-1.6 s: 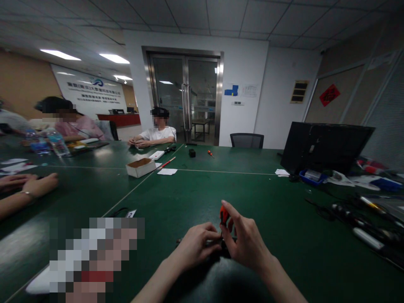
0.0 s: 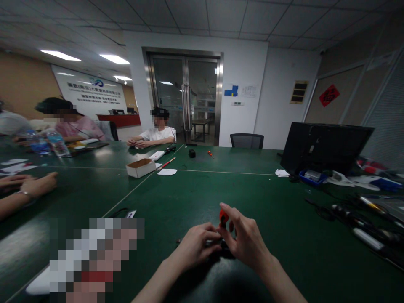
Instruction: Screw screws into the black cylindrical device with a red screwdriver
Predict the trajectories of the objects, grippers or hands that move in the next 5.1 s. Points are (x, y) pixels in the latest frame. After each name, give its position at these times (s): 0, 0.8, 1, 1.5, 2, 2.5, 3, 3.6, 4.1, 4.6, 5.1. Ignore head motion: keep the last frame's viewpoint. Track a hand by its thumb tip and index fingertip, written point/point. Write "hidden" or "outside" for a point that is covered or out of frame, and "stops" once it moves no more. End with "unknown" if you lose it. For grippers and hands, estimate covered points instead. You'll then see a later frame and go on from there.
right hand: (223, 226)/(219, 204) (226, 226)/(220, 202) (224, 224)/(219, 204) (224, 224)/(220, 204) (225, 223)/(222, 203) (226, 222)/(223, 200) (226, 224)/(224, 198) stops

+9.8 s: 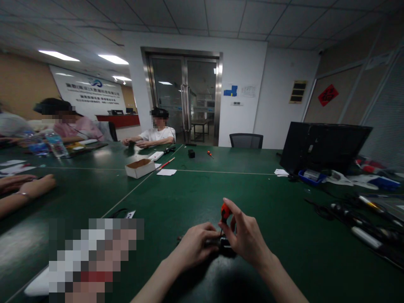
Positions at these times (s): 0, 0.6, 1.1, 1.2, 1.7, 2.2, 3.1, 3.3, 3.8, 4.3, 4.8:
right hand: (225, 220)/(224, 197) (226, 222)/(224, 197) (227, 220)/(224, 195) (227, 220)/(224, 196) (226, 221)/(223, 198) (231, 217)/(226, 200) (217, 213)/(220, 206) (218, 215)/(219, 209) (216, 216)/(221, 207) (213, 218)/(222, 207) (222, 214)/(220, 209)

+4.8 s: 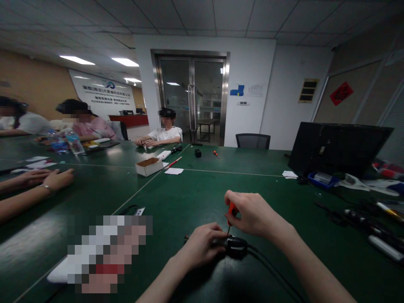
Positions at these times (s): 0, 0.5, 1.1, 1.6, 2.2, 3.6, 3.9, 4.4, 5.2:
right hand: (229, 215)/(227, 209) (228, 216)/(227, 209) (226, 216)/(227, 207) (224, 218)/(227, 208) (221, 212)/(226, 207) (222, 210)/(226, 207) (230, 213)/(222, 199) (224, 205)/(222, 196) (231, 210)/(225, 199)

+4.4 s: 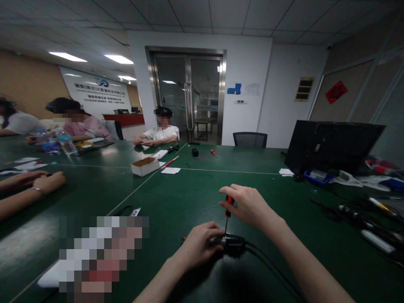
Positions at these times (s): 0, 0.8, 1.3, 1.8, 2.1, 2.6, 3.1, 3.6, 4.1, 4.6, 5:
right hand: (221, 204)/(219, 195) (228, 209)/(221, 198) (226, 206)/(223, 196) (218, 196)/(223, 200) (219, 198)/(227, 199) (227, 204)/(223, 194) (224, 195)/(226, 194) (225, 205)/(225, 193) (223, 196)/(225, 194) (227, 203)/(226, 193) (220, 201)/(226, 200)

